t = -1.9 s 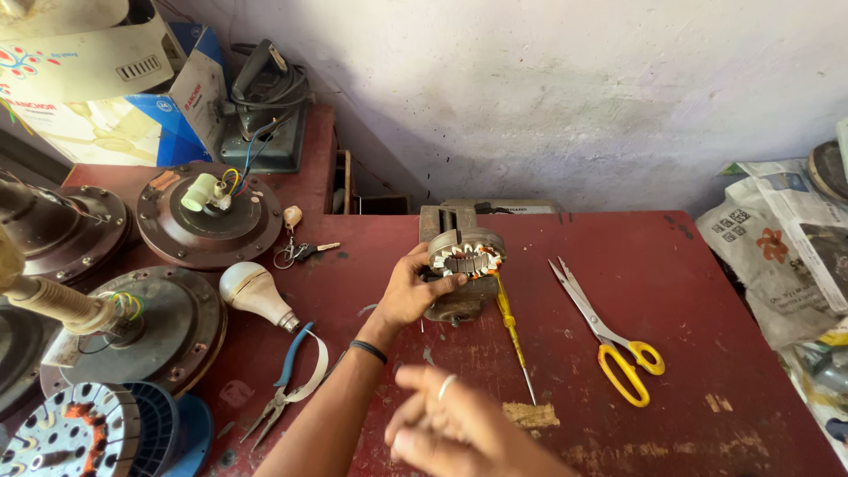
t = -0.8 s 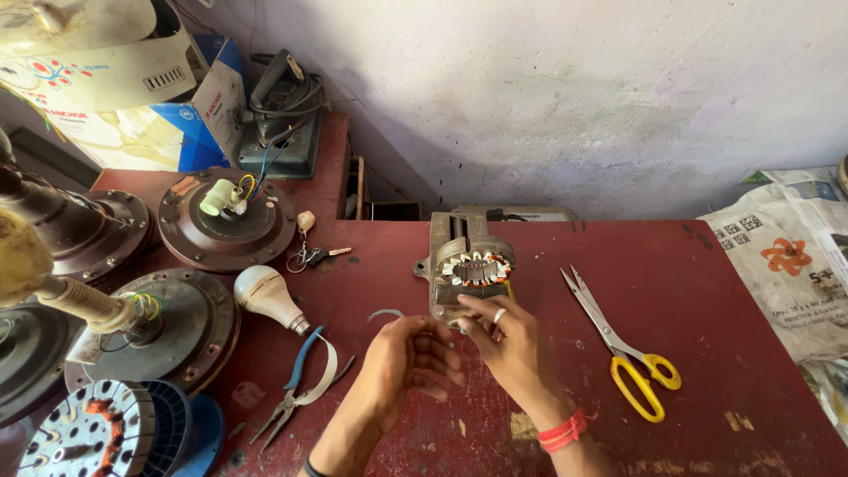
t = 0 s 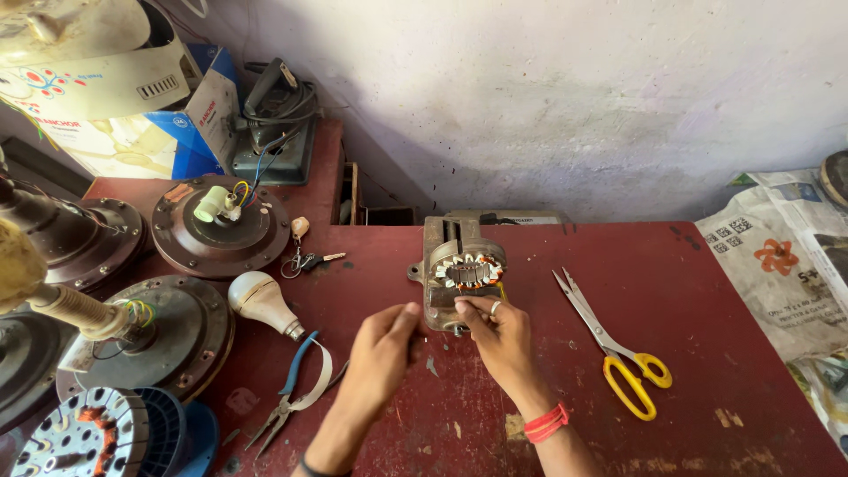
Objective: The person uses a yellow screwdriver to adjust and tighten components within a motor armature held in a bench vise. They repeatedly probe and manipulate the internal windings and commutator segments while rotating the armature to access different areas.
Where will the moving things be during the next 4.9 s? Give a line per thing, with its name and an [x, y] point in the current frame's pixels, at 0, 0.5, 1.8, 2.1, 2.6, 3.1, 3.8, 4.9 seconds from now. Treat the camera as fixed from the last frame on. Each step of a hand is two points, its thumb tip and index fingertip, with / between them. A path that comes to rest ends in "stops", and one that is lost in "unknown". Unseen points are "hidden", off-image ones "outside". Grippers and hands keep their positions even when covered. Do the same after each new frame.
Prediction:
thin copper wire: [398, 413] hidden [463, 401] [465, 405] [458, 405] [455, 404] [475, 413] [459, 423]
left hand: [412, 304]/[424, 338] [446, 295]/[449, 328] [451, 288]/[461, 319] [450, 289]/[460, 323] [449, 286]/[454, 317] [450, 287]/[454, 316] [453, 290]/[463, 332] [443, 323]/[446, 367]
right hand: [462, 307]/[458, 300] [475, 301]/[485, 291] [473, 293]/[474, 281] [473, 291]/[474, 280] [471, 290]/[494, 282] [469, 293]/[469, 259] [468, 293]/[466, 273] [473, 295]/[469, 276]

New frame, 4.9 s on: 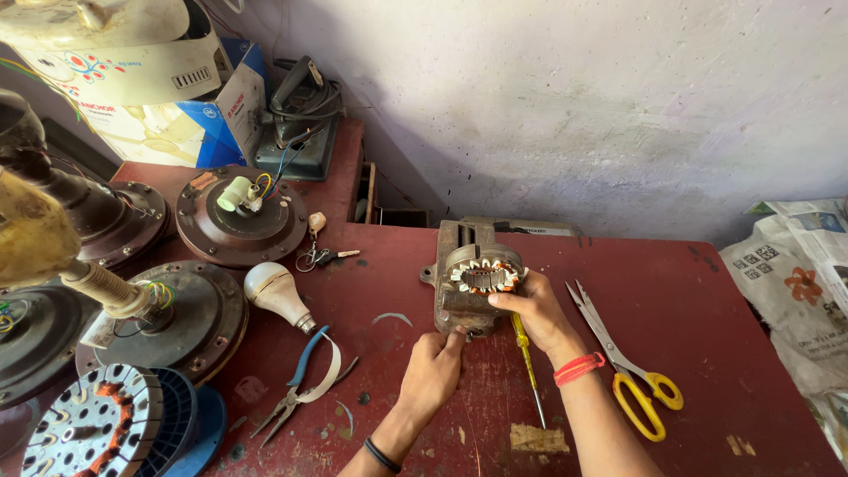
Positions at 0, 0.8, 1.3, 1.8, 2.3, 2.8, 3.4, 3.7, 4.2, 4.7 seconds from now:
thin copper wire: [470, 427] [465, 414] [465, 414] [465, 414] [465, 425] [484, 410] [510, 390] hidden hidden hidden
left hand: [459, 326]/[460, 370] [478, 295]/[441, 235] [480, 291]/[471, 245] [478, 293]/[472, 263] [477, 296]/[473, 263] [473, 293]/[469, 266] [477, 301]/[443, 248] [458, 352]/[433, 312] [480, 399]/[464, 380] [476, 348]/[473, 366]
right hand: [491, 300]/[487, 281] [490, 295]/[488, 277] [489, 297]/[491, 283] [490, 295]/[493, 278] [472, 371]/[448, 382] [524, 372]/[470, 350] [547, 336]/[536, 332] [517, 333]/[522, 313] [470, 325]/[467, 306] [465, 320]/[465, 302]

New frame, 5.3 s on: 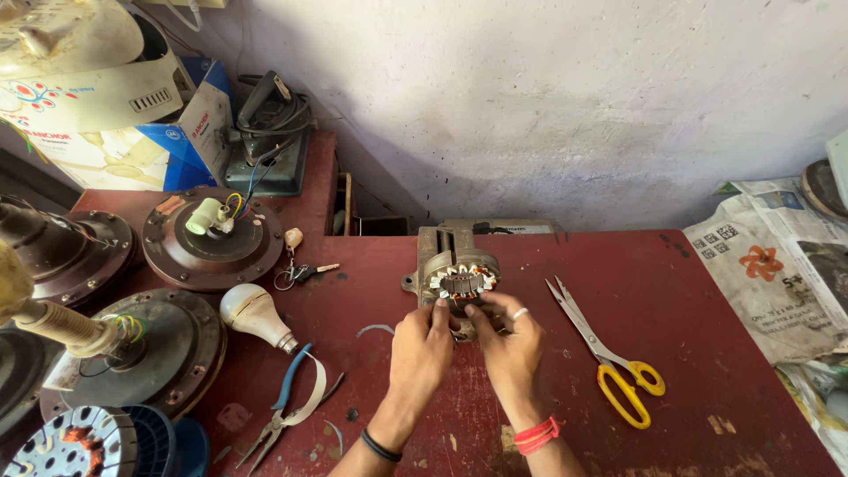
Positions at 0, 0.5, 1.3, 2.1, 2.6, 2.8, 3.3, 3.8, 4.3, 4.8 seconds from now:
thin copper wire: hidden [448, 457] [447, 457] [447, 460] [455, 423] [461, 402] [455, 399] [451, 442] [445, 445] [443, 451]
left hand: [440, 298]/[452, 329] [445, 307]/[461, 346] [447, 302]/[457, 326] [446, 299]/[479, 330] [389, 308]/[399, 297] [396, 272]/[419, 248] [423, 242]/[445, 267] [424, 253]/[443, 264] [415, 274]/[448, 267] [462, 304]/[459, 270]
right hand: [474, 311]/[479, 298] [467, 312]/[466, 296] [466, 318]/[471, 298] [452, 328]/[447, 320] [465, 310]/[466, 303] [465, 310]/[468, 300] [456, 310]/[458, 299] [457, 312]/[461, 300] stops

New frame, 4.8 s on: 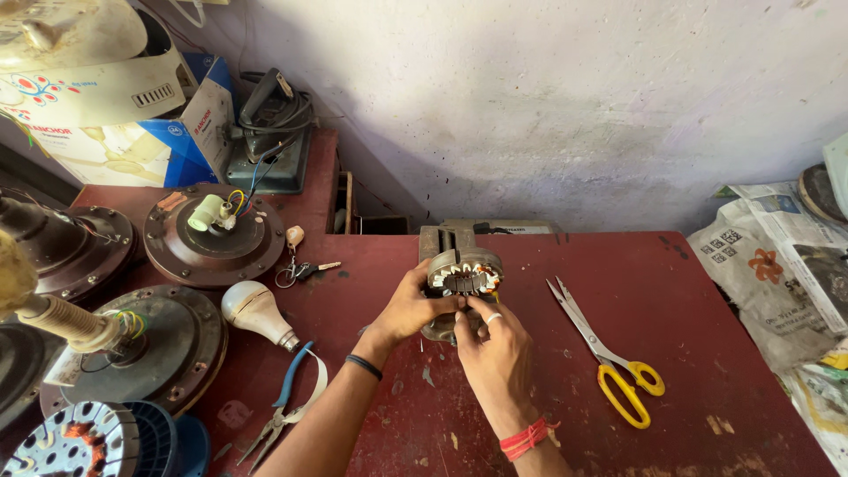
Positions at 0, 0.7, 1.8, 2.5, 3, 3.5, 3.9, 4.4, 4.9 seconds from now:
thin copper wire: [448, 448] [449, 454] [424, 420] [451, 351] [419, 445] stops
right hand: [460, 317]/[470, 297] [460, 324]/[477, 304] [432, 354]/[423, 355] [448, 384]/[441, 383] [489, 301]/[504, 282] [480, 294]/[499, 265] [479, 296]/[497, 266] [477, 295]/[494, 266] [472, 303]/[491, 253]

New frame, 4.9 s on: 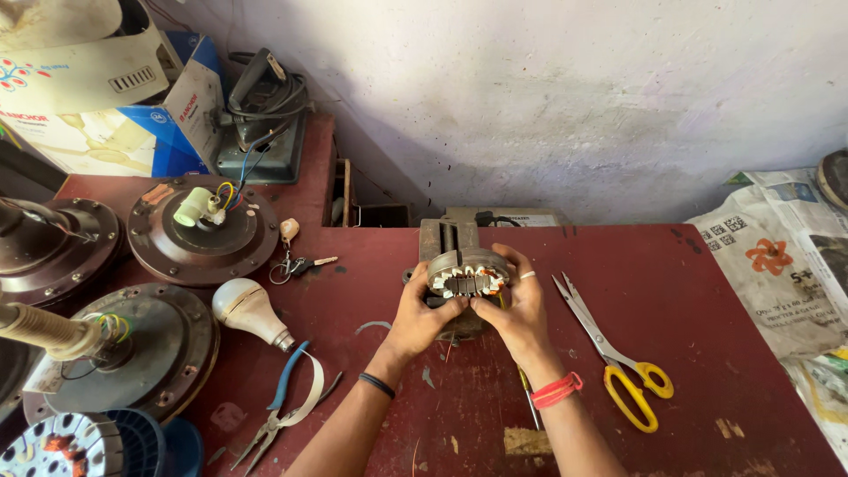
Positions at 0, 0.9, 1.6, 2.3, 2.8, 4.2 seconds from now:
thin copper wire: [415, 453] [414, 471] [452, 366] [458, 367] hidden hidden
left hand: [465, 302]/[461, 273] [468, 304]/[462, 271] [462, 303]/[457, 275] [462, 301]/[456, 273] [464, 302]/[458, 271] [443, 348]/[455, 366]
right hand: [475, 304]/[494, 252] [440, 372]/[444, 345] [436, 413]/[430, 401] [451, 415]/[436, 397] [491, 374]/[467, 352] [466, 318]/[461, 310]

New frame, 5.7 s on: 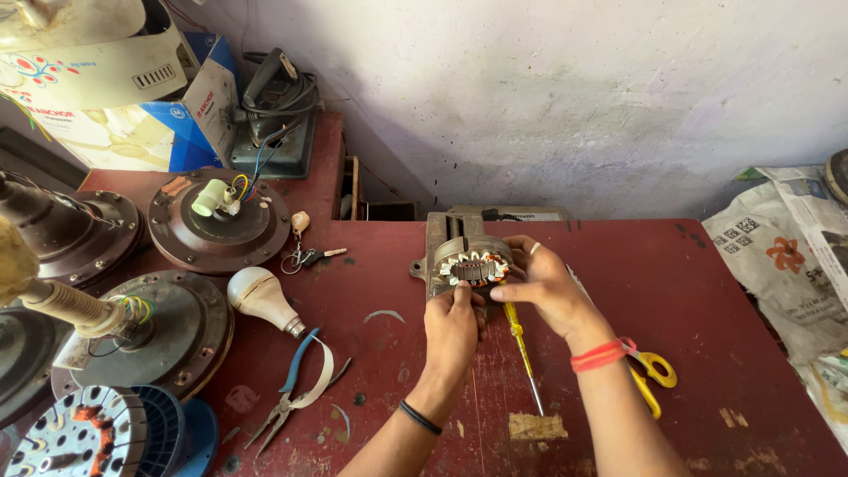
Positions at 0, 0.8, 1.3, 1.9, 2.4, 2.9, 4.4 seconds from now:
thin copper wire: hidden hidden [465, 401] [462, 405] [462, 405] [453, 419] [451, 426]
left hand: [463, 282]/[482, 304] [462, 284]/[481, 306] [460, 286]/[473, 307] [465, 291]/[478, 309] [466, 291]/[479, 317] [463, 302]/[474, 329] [473, 288]/[463, 250]
right hand: [495, 296]/[494, 247] [479, 289]/[478, 267] [477, 288]/[477, 270] [478, 288]/[477, 267] [482, 283]/[480, 266] [485, 287]/[483, 267] [483, 291]/[485, 264]

